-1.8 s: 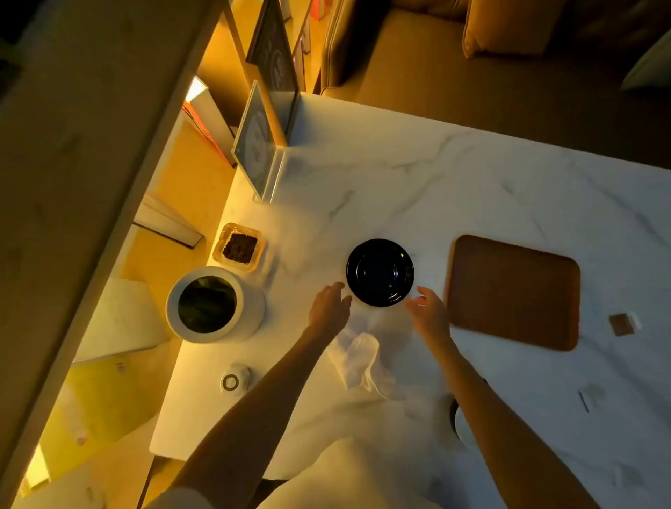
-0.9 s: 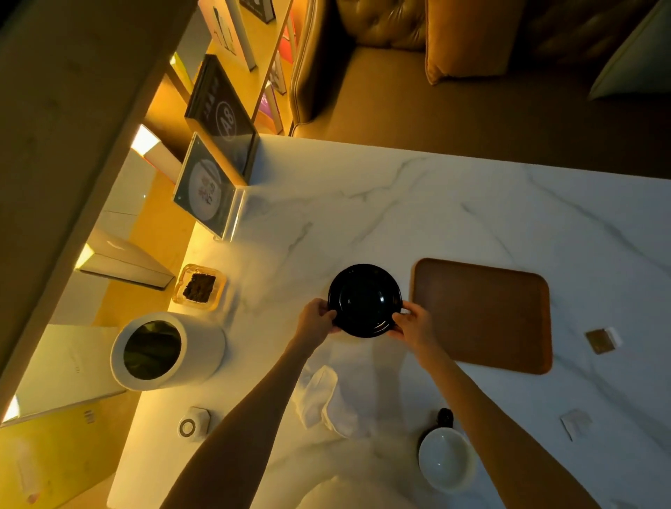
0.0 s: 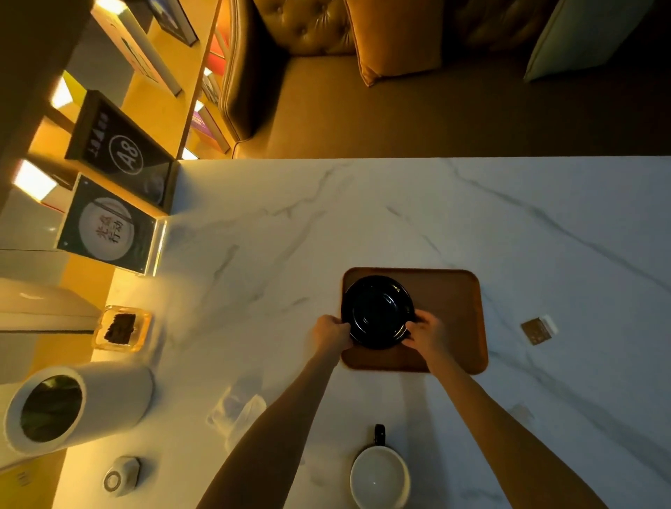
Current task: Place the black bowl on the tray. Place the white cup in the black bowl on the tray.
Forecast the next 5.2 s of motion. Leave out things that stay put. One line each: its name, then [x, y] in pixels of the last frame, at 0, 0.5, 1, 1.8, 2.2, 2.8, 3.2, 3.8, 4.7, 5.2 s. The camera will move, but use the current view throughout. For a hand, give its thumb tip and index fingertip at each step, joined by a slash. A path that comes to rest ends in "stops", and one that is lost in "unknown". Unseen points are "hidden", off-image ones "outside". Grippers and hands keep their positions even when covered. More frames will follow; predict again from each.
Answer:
white cup with black handle: [380, 477] [380, 477] [380, 477] [380, 477] [380, 477] [380, 477] [379, 468] [378, 471] [385, 395] [374, 314]
left hand: [347, 330]/[349, 331] [342, 329]/[346, 327] [343, 320]/[347, 329] [343, 323]/[345, 332] [332, 340]/[330, 354] [337, 463]/[334, 460] [359, 498]/[353, 472] [364, 504]/[364, 457] [368, 409]/[368, 381] [356, 325]/[357, 304]
right hand: [408, 326]/[412, 313] [407, 320]/[410, 315] [407, 319]/[411, 313] [408, 321]/[410, 313] [408, 329]/[410, 325] [421, 463]/[418, 452] [405, 489]/[404, 464] [401, 489]/[399, 457] [408, 406]/[403, 378] [396, 318]/[387, 300]

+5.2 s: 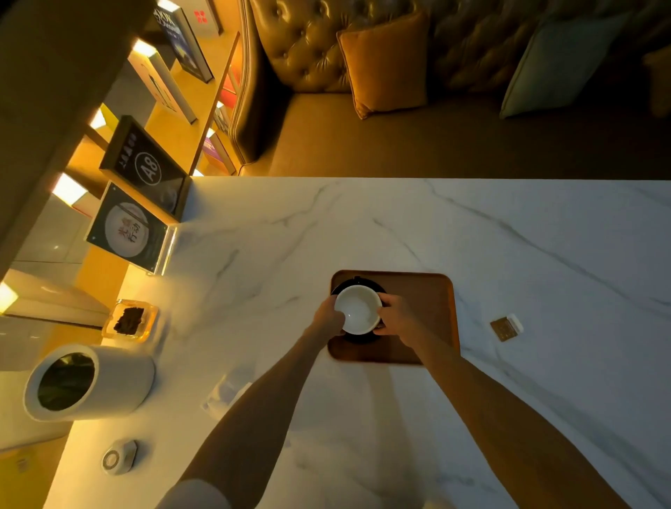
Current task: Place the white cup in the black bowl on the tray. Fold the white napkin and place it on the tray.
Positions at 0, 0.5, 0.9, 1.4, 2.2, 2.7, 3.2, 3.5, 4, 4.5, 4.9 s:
white napkin: [226, 394] [226, 394] [226, 394] [226, 394] [226, 394] [226, 394] [226, 394] [226, 394] [248, 405] [248, 404] [260, 409]
left hand: [341, 316]/[343, 300] [346, 319]/[348, 304] [345, 318]/[348, 302] [344, 316]/[347, 301] [344, 311]/[338, 300] [331, 351]/[321, 338] [294, 470]/[286, 458] [262, 472]/[258, 457] [212, 434]/[218, 420] [216, 425]/[218, 420] [205, 411]/[209, 414]
right hand: [376, 311]/[369, 296] [379, 314]/[373, 300] [379, 311]/[373, 299] [378, 310]/[373, 298] [383, 309]/[386, 302] [409, 347]/[409, 331] [408, 451]/[409, 427] [378, 442]/[382, 421] [246, 432]/[262, 422] [230, 419]/[245, 414] [264, 417]/[271, 412]

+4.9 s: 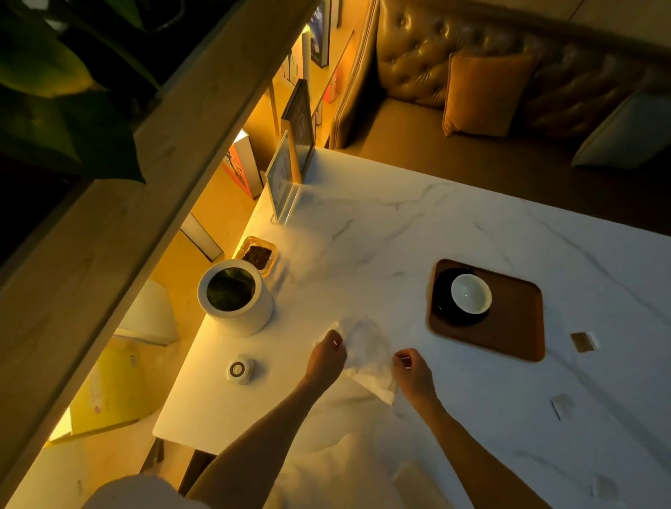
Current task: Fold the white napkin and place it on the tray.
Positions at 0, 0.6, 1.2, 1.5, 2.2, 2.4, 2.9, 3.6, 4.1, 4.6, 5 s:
white napkin: [366, 359] [402, 384] [498, 388] [496, 399] outside outside outside outside outside outside outside
left hand: [344, 343]/[343, 347] [435, 365]/[429, 359] [462, 401]/[452, 397] [494, 393]/[489, 395] outside outside outside outside outside outside outside
right hand: [394, 360]/[396, 358] [435, 369]/[439, 362] [561, 393]/[551, 390] [596, 414]/[593, 414] outside outside outside outside outside outside outside

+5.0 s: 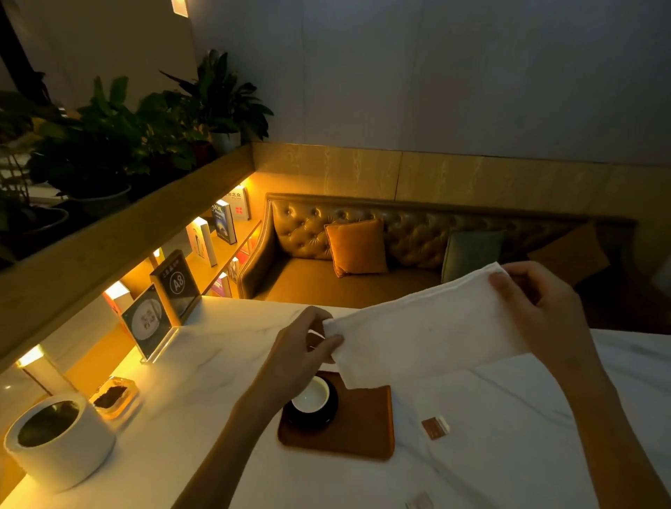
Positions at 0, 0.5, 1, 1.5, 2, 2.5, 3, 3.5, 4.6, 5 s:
white napkin: [425, 332] [444, 344] [433, 330] [424, 322] [431, 325] [421, 352] [407, 384] [395, 390] [383, 406] [384, 406]
left hand: [339, 329]/[336, 322] [352, 326]/[357, 327] [334, 305]/[339, 311] [320, 284]/[318, 284] [330, 275]/[334, 284] [339, 307]/[343, 309] [399, 355]/[399, 355] [388, 366]/[389, 363] [350, 375]/[367, 379] [350, 366]/[355, 381]
right hand: [496, 280]/[496, 271] [522, 299]/[520, 289] [527, 290]/[523, 279] [526, 281]/[523, 271] [529, 290]/[527, 285] [507, 324]/[499, 323] [422, 356]/[420, 348] [403, 373]/[405, 366] [413, 386]/[402, 365] [423, 383]/[412, 376]

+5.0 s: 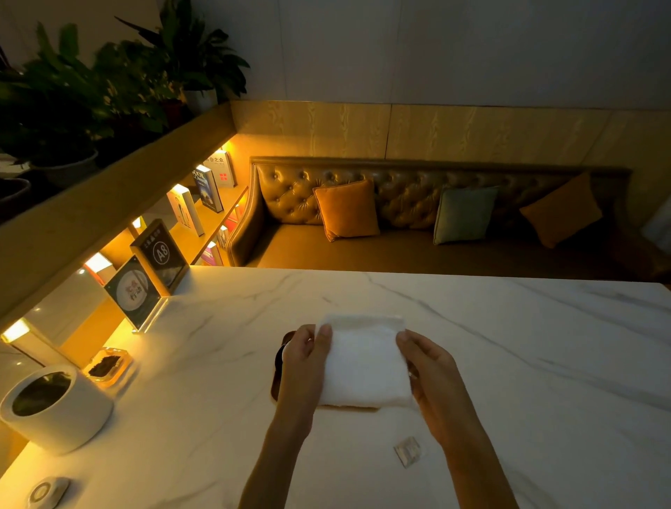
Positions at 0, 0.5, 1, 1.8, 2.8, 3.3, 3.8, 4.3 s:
white napkin: [363, 361] [369, 363] [372, 362] [370, 365] [382, 372] [380, 356] [379, 366] [376, 365]
left hand: [327, 324]/[334, 338] [328, 323]/[337, 336] [326, 323]/[338, 335] [339, 361]/[336, 335] [322, 370]/[346, 375] [350, 372]/[351, 340] [348, 345]/[359, 349] [342, 342]/[353, 342]
right hand: [402, 337]/[393, 331] [409, 325]/[401, 326] [410, 323]/[407, 320] [409, 364]/[404, 336] [419, 360]/[413, 365] [419, 370]/[406, 337] [411, 348]/[399, 345] [402, 345]/[399, 337]

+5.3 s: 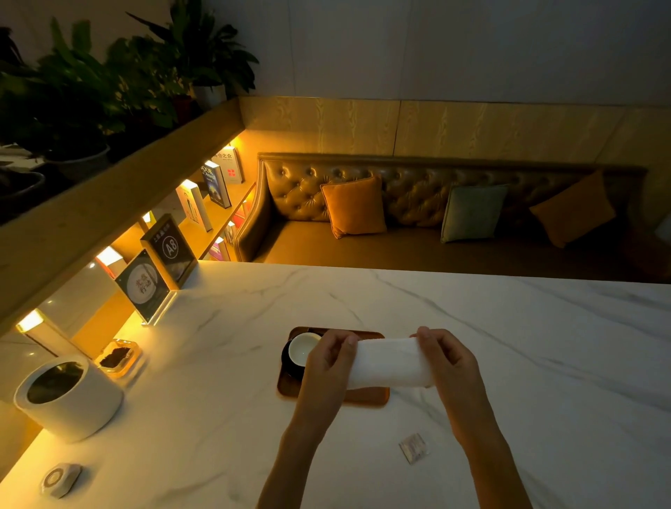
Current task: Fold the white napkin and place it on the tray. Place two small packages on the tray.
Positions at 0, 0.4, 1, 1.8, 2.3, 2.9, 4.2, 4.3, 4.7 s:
white napkin: [389, 363] [389, 362] [384, 360] [364, 397] [358, 376] [358, 377] [358, 384] stops
left hand: [353, 338]/[363, 345] [354, 336]/[366, 344] [345, 335]/[357, 336] [336, 382]/[337, 376] [337, 368]/[341, 367] [333, 375]/[334, 368] [331, 440]/[321, 414] [332, 452]/[323, 426] [345, 481]/[341, 478]
right hand: [419, 336]/[414, 342] [411, 334]/[408, 332] [415, 342]/[406, 337] [393, 385]/[391, 376] [383, 356]/[379, 367] [390, 362]/[388, 368] [412, 453]/[417, 430] [422, 474]/[431, 449] [442, 493]/[452, 471]

